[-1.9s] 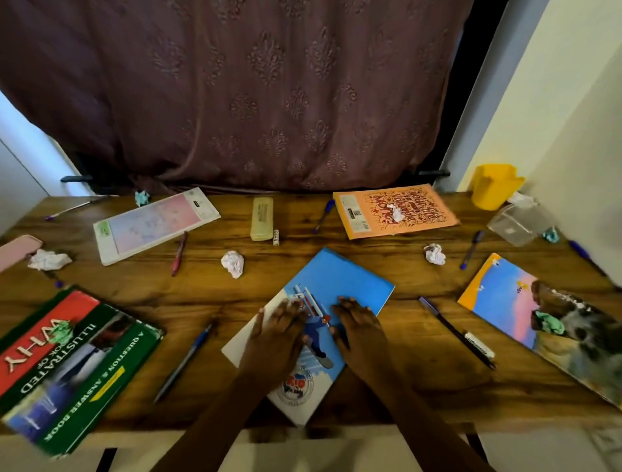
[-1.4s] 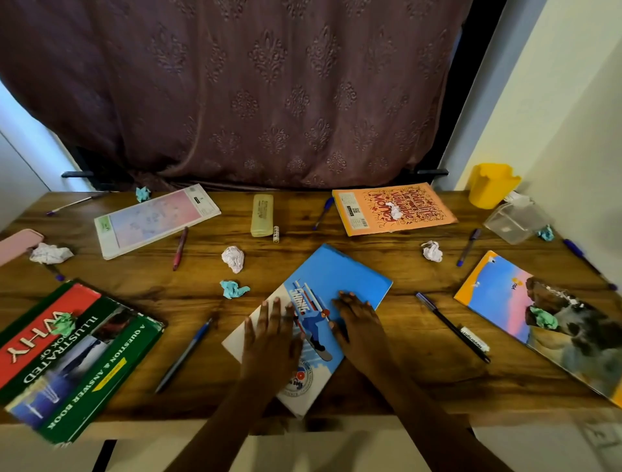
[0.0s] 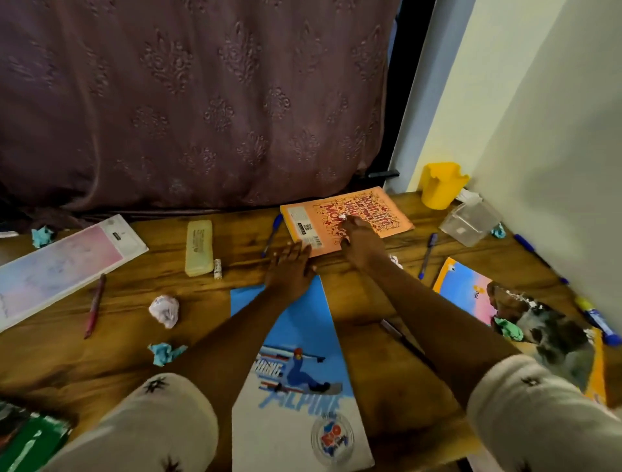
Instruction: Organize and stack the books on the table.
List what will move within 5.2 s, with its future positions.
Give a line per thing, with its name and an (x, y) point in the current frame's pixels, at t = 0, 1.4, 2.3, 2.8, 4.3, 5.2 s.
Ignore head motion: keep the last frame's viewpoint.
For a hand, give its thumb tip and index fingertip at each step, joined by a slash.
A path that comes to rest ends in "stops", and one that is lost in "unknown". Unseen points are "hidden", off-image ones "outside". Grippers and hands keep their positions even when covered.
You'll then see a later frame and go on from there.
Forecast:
notebook with car cover and orange back: (342, 219) (347, 215) (323, 246) (293, 361) (278, 366) (278, 366)
orange-edged rocky landscape notebook: (515, 326) (515, 326) (515, 326) (515, 326) (503, 329) (509, 322)
small white crumpled paper: (344, 218) (406, 248) stops
left hand: (314, 265)/(307, 243) (313, 262)/(302, 239) (275, 306)/(263, 266) (256, 413)/(243, 373) (464, 325)/(439, 293) (501, 308)/(476, 287)
right hand: (344, 241)/(342, 223) (398, 196)/(399, 200) (365, 268)/(373, 250) (333, 375)/(346, 348) (533, 311)/(510, 284) (542, 310)/(528, 301)

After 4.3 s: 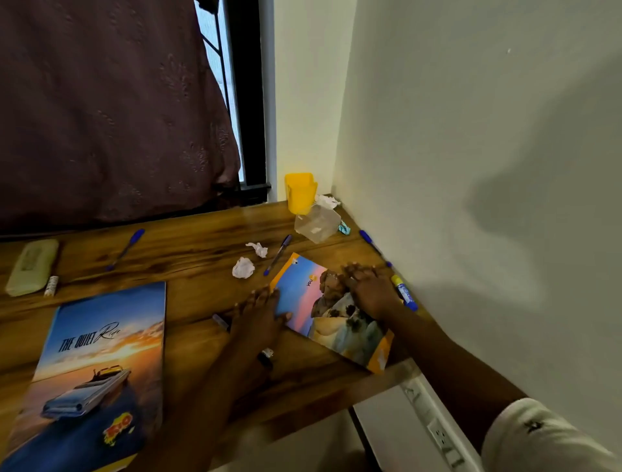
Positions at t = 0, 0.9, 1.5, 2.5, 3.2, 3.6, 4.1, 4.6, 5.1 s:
orange-edged rocky landscape notebook: (328, 309) (327, 303) (197, 281) (131, 366) (164, 352) stops
left hand: (291, 310)/(277, 285) (310, 288)/(296, 274) (143, 281)/(136, 256) (34, 408)/(26, 378) outside outside outside outside outside
right hand: (354, 291)/(339, 270) (354, 288)/(358, 284) (232, 265)/(234, 253) (126, 387)/(168, 345) outside outside outside outside outside

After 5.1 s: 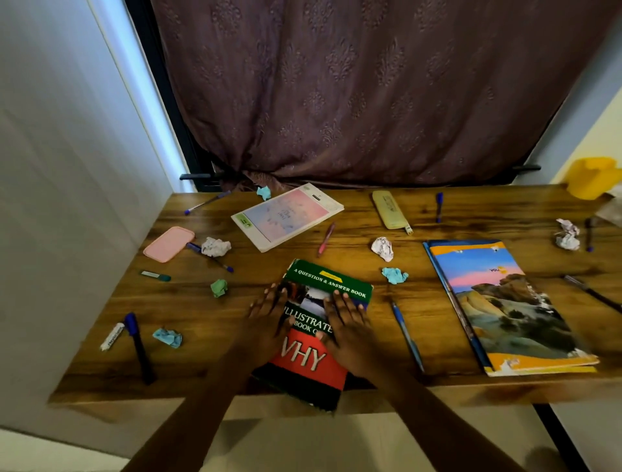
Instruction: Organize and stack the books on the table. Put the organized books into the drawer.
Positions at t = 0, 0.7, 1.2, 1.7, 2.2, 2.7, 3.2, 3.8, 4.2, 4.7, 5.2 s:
green and red WHY book: (313, 329) (315, 328) (351, 310) stops
pastel Win Learn notebook: (287, 215) (287, 215) (287, 215) (291, 191) (307, 304) (309, 307) (309, 317) (294, 309) stops
wooden desk drawer: hidden hidden hidden hidden hidden hidden hidden (521, 371) (521, 371) (516, 370) (522, 384)
left hand: (295, 316)/(283, 285) (292, 288)/(281, 277) (270, 218)/(245, 216) (252, 202)/(246, 207) (264, 301)/(271, 306) (287, 320)/(262, 296) (288, 338)/(264, 309) (405, 348)/(387, 323) (579, 421)/(584, 423) (514, 392)/(518, 384) (521, 427)/(526, 416)
right hand: (316, 331)/(326, 293) (324, 274)/(320, 260) (322, 201)/(328, 195) (330, 166)/(332, 163) (323, 370)/(307, 354) (333, 320)/(345, 289) (339, 336)/(348, 300) (442, 331)/(436, 308) outside/(621, 421) outside/(600, 389) outside

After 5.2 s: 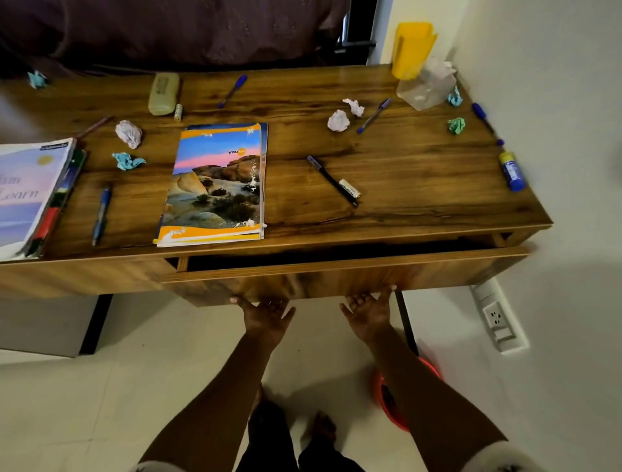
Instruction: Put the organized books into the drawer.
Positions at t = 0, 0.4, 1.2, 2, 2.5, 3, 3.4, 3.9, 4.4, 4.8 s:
orange-edged rocky landscape notebook: (216, 182) (216, 182) (216, 182) (216, 182) (220, 183) (221, 230) (256, 316) (281, 333) (289, 341) (291, 376)
wooden desk drawer: (350, 275) (347, 267) (355, 286) (363, 311) stops
left hand: (234, 295)/(272, 291) (293, 288)/(282, 260) (305, 422)/(279, 367) (262, 341)/(255, 304) (191, 217)/(179, 204) (187, 257)/(183, 245) (217, 350)/(213, 340) (256, 369)/(249, 356) (256, 371)/(249, 349) (248, 388)/(249, 378)
right hand: (392, 282)/(358, 289) (350, 280)/(356, 260) (343, 408)/(361, 361) (282, 317)/(283, 291) (238, 222)/(263, 196) (264, 247)/(278, 231) (300, 346)/(317, 323) (329, 367)/(333, 355) (334, 371)/(348, 336) (350, 390)/(366, 343)

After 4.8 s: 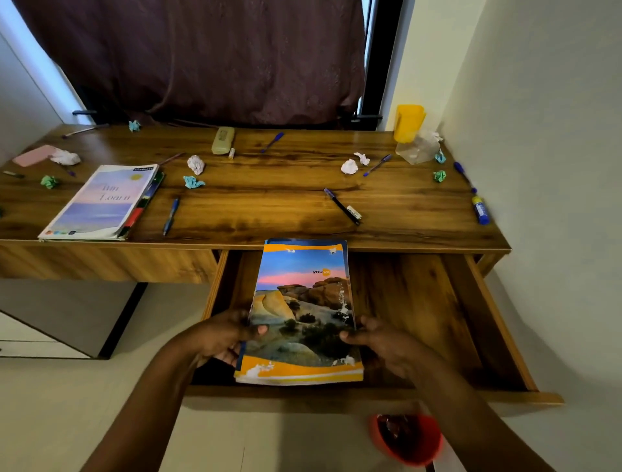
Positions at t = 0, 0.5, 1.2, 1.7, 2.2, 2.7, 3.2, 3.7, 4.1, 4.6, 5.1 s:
orange-edged rocky landscape notebook: (302, 308) (314, 314) (316, 313) (360, 318) (431, 318) stops
green and red WHY book: (142, 203) (142, 203) (142, 203) (142, 203) (142, 203) (142, 203) (142, 203) (148, 202) (146, 222) (149, 247) (303, 327)
pastel Win Learn notebook: (102, 201) (102, 201) (102, 201) (102, 201) (102, 201) (102, 201) (102, 201) (103, 198) (97, 220) (91, 256) (242, 327)
left hand: (269, 328)/(270, 324) (286, 330)/(285, 323) (263, 346)/(246, 332) (270, 346)/(247, 330) (271, 349)/(248, 332) (273, 350)/(252, 334) (143, 259)/(139, 247) (92, 224)/(78, 218) (75, 238)/(59, 234) (59, 265)/(62, 279) (218, 314)/(206, 333)
right hand: (342, 335)/(357, 317) (344, 333)/(358, 319) (268, 335)/(272, 306) (315, 339)/(314, 311) (391, 342)/(385, 311) (386, 343)/(382, 316) (193, 250)/(196, 234) (108, 215)/(118, 211) (114, 232)/(130, 227) (122, 269)/(140, 270) (275, 348)/(280, 333)

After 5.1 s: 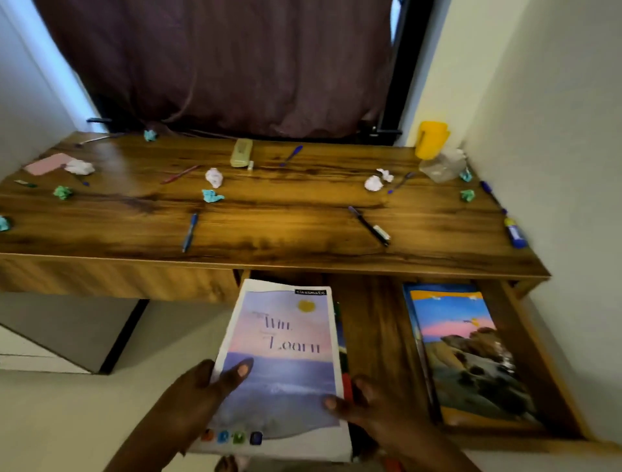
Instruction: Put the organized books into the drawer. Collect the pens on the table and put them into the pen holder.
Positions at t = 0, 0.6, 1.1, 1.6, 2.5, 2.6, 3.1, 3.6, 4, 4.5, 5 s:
green and red WHY book: (344, 365) (409, 354) (406, 356) (337, 355) (348, 353) (348, 353) (348, 353) hidden hidden hidden hidden
pastel Win Learn notebook: (279, 365) (366, 353) (363, 351) (379, 350) (393, 352) (393, 352) (393, 352) hidden hidden hidden hidden
wooden desk drawer: (389, 370) (389, 370) (389, 370) (389, 370) (375, 369) (376, 366) (372, 331) (368, 298) (373, 291) (381, 289) (381, 289)
left hand: (253, 350)/(238, 371) (343, 374)/(324, 364) (301, 380)/(289, 375) (300, 383)/(291, 376) (339, 404)/(324, 387) (342, 398)/(328, 378) (349, 318)/(328, 285) (344, 285)/(328, 245) (340, 275)/(324, 252) (339, 268)/(332, 247) (437, 222)/(431, 215)
right hand: (318, 393)/(318, 371) (398, 390)/(402, 374) (320, 366)/(324, 332) (328, 376)/(330, 338) (385, 412)/(390, 377) (384, 404)/(390, 370) (373, 313)/(385, 287) (377, 300)/(378, 263) (372, 292)/(372, 260) (379, 271)/(372, 251) (450, 242)/(447, 239)

